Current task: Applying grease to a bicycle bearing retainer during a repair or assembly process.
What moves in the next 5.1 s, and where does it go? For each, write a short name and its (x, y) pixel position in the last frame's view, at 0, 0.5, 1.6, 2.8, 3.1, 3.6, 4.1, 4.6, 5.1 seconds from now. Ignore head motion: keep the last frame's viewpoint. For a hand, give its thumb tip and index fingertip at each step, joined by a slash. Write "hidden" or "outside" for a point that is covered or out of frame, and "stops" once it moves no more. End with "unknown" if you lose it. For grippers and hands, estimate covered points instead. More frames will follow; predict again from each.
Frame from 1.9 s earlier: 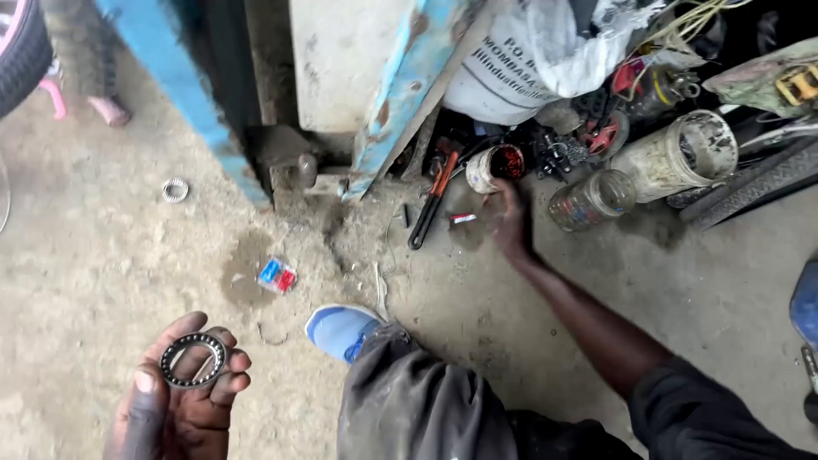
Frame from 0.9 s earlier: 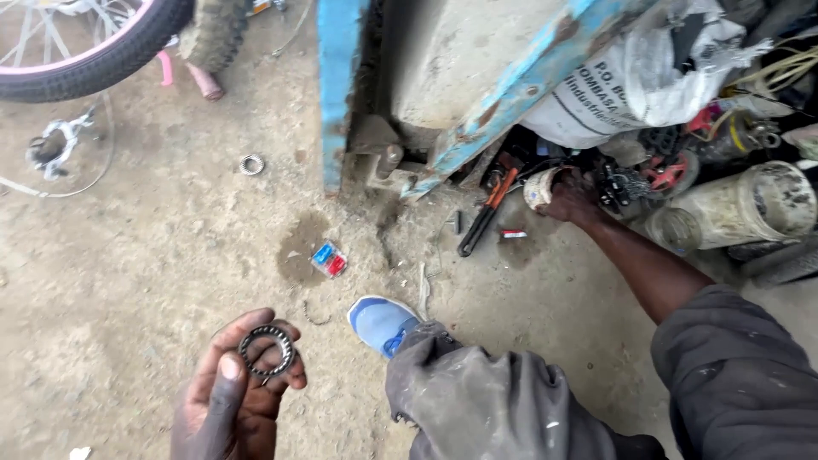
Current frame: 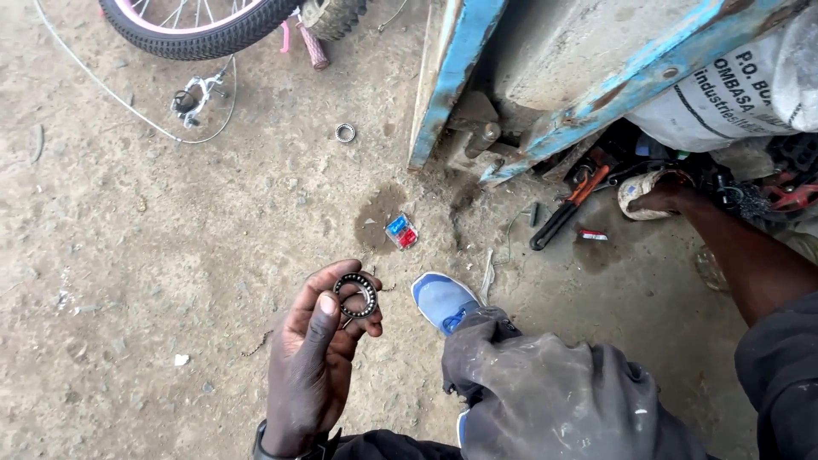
dark ball bearing retainer ring: (354, 295) (336, 299) (266, 322) (275, 317) (263, 314) (257, 322) (255, 327) (254, 323) (252, 331)
left hand: (329, 299)/(355, 266) (307, 301)/(338, 267) (217, 349)/(254, 300) (224, 340)/(272, 291) (220, 341)/(254, 289) (231, 360)/(246, 283) (249, 365)/(237, 289) (273, 354)/(229, 305) (289, 357)/(218, 332)
right hand: (625, 207)/(652, 183) (661, 192)/(659, 180) (280, 328)/(249, 318) (310, 327)/(231, 244) (317, 327)/(244, 253) (322, 320)/(258, 218) (327, 319)/(267, 220) (334, 313)/(280, 222) (313, 330)/(259, 221)

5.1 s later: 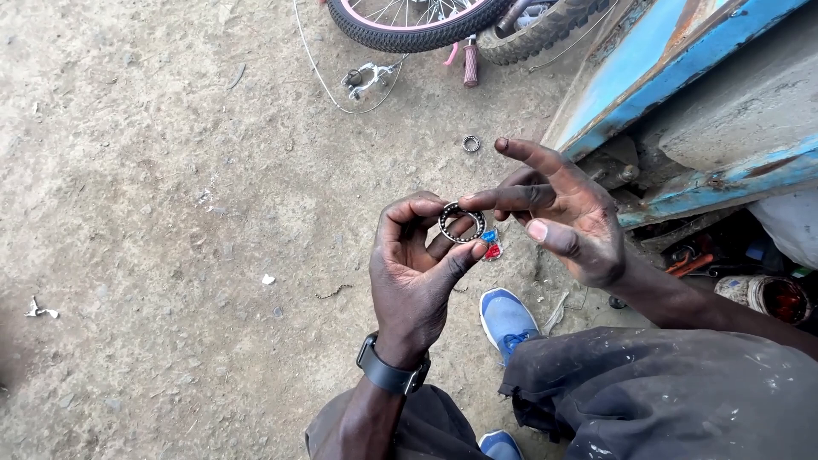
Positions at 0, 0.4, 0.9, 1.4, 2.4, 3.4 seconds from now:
dark ball bearing retainer ring: (461, 222) (464, 223) (469, 226) (469, 229) (458, 223) (534, 183)
left hand: (481, 252)/(435, 215) (484, 250)/(442, 216) (494, 246)/(450, 215) (496, 241)/(444, 223) (482, 231)/(431, 219) (526, 226)/(484, 154)
right hand: (530, 227)/(501, 145) (536, 217)/(519, 139) (560, 221)/(527, 147) (559, 216)/(531, 130) (520, 235)/(502, 176) (528, 212)/(597, 80)

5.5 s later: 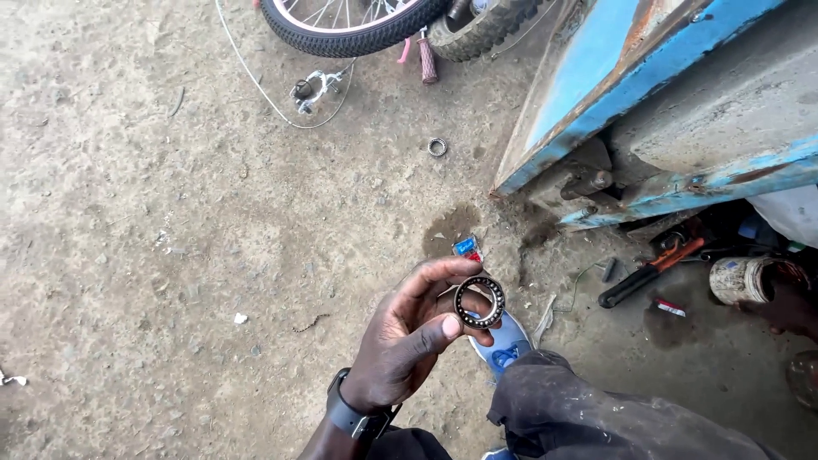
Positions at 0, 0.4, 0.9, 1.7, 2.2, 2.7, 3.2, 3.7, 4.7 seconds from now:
dark ball bearing retainer ring: (479, 302) (457, 295) (434, 296) (420, 291) (438, 309) (425, 289) (423, 290) stops
left hand: (458, 323)/(475, 269) (438, 319)/(458, 260) (409, 311)/(437, 262) (396, 311)/(422, 258) (412, 324)/(438, 276) (416, 319)/(411, 264) (424, 322)/(404, 266) (429, 322)/(399, 270) (441, 326)/(392, 283)

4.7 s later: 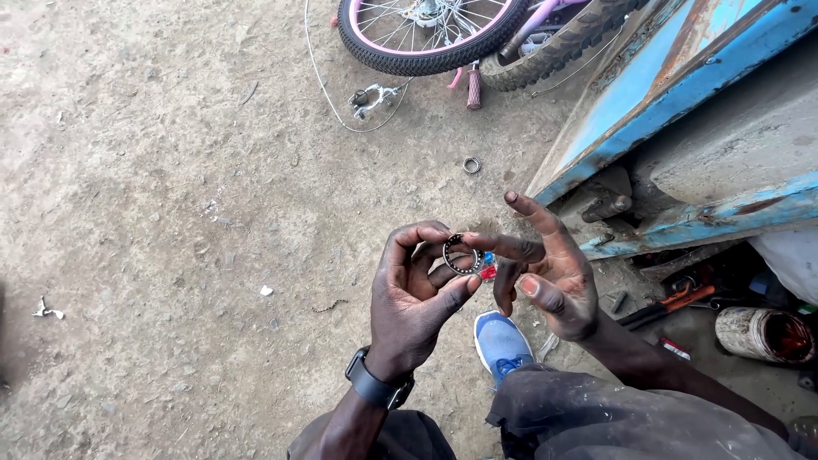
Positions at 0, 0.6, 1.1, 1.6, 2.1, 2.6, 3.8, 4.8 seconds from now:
dark ball bearing retainer ring: (461, 253) (459, 253) (448, 251) (451, 260) (448, 248) (442, 245) (456, 255) (454, 249)
left hand: (478, 281)/(440, 242) (479, 277)/(440, 242) (466, 273)/(426, 245) (458, 292)/(427, 247) (451, 275)/(422, 233) (455, 274)/(422, 234) (470, 283)/(438, 243) (467, 270)/(439, 229)
right hand: (525, 288)/(513, 196) (518, 289)/(517, 209) (510, 297)/(510, 221) (562, 246)/(523, 179) (523, 269)/(473, 234) (497, 279)/(464, 246) (503, 273)/(470, 250) (554, 257)/(535, 173)

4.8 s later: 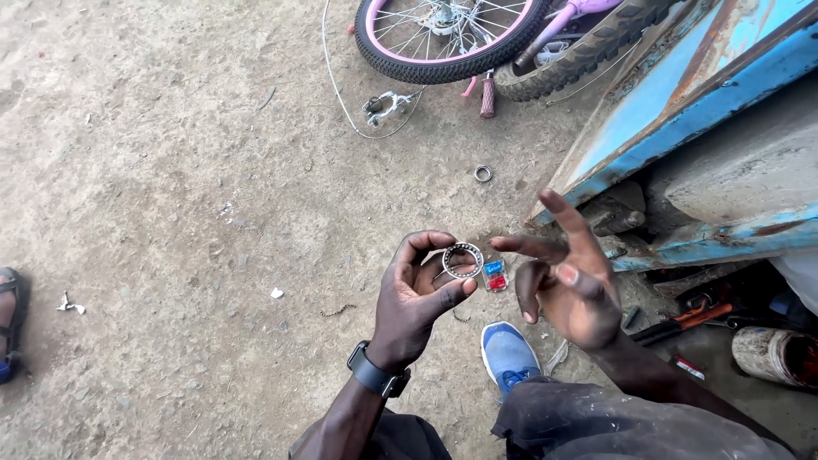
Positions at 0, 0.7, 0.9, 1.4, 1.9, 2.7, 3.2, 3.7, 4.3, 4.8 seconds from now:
dark ball bearing retainer ring: (463, 261) (469, 257) (469, 260) (494, 279) (489, 253) (493, 198) stops
left hand: (474, 285)/(447, 243) (483, 279)/(451, 244) (485, 279)/(452, 246) (507, 292)/(497, 263) (488, 316)/(466, 273) (433, 379)/(429, 354) unknown
right hand: (561, 277)/(545, 191) (549, 268)/(526, 199) (539, 267)/(523, 208) (491, 292)/(506, 222) (479, 249)/(499, 201) (470, 277)/(483, 246) (477, 282)/(477, 268) (674, 418)/(665, 416) (474, 182)/(487, 153) (465, 183)/(474, 149)

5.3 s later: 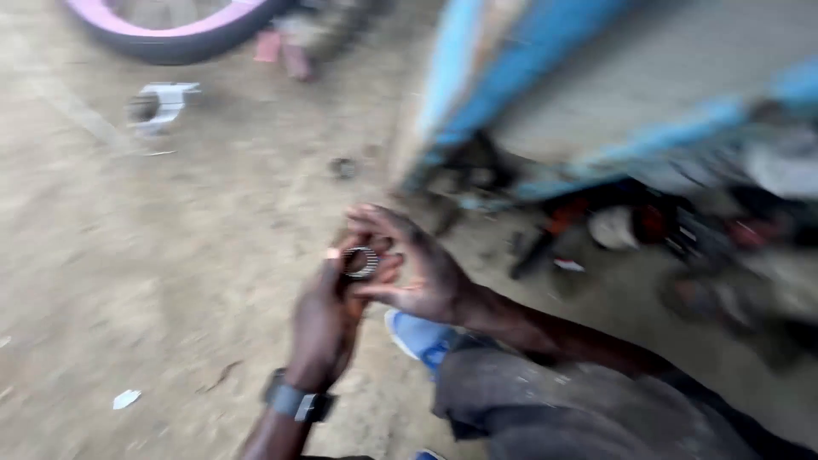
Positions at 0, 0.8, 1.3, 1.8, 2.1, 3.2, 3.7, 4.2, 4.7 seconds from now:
silver ball bearing retainer ring: (359, 263) (422, 287) (578, 313) (457, 299) (411, 256) (376, 268) (352, 276) (339, 275) (331, 264)
small white tub of red grease: (624, 226) (624, 226) (635, 228) (596, 268) (439, 246) (422, 245) stops
left hand: (331, 256)/(366, 236) (420, 287)/(443, 255) (592, 318)/(606, 289) (473, 298)/(480, 269) (420, 261)/(424, 235) (372, 276)/(373, 243) (332, 288)/(352, 257) (317, 291)/(331, 257) (314, 280)/(320, 250)
right hand: (363, 288)/(373, 205) (641, 257)/(660, 221) (636, 255)/(646, 249) (605, 299)/(598, 286) (456, 276)/(450, 257) (460, 274)/(443, 249) (419, 266)/(378, 251) (396, 283)/(353, 262) (409, 285)/(372, 260)

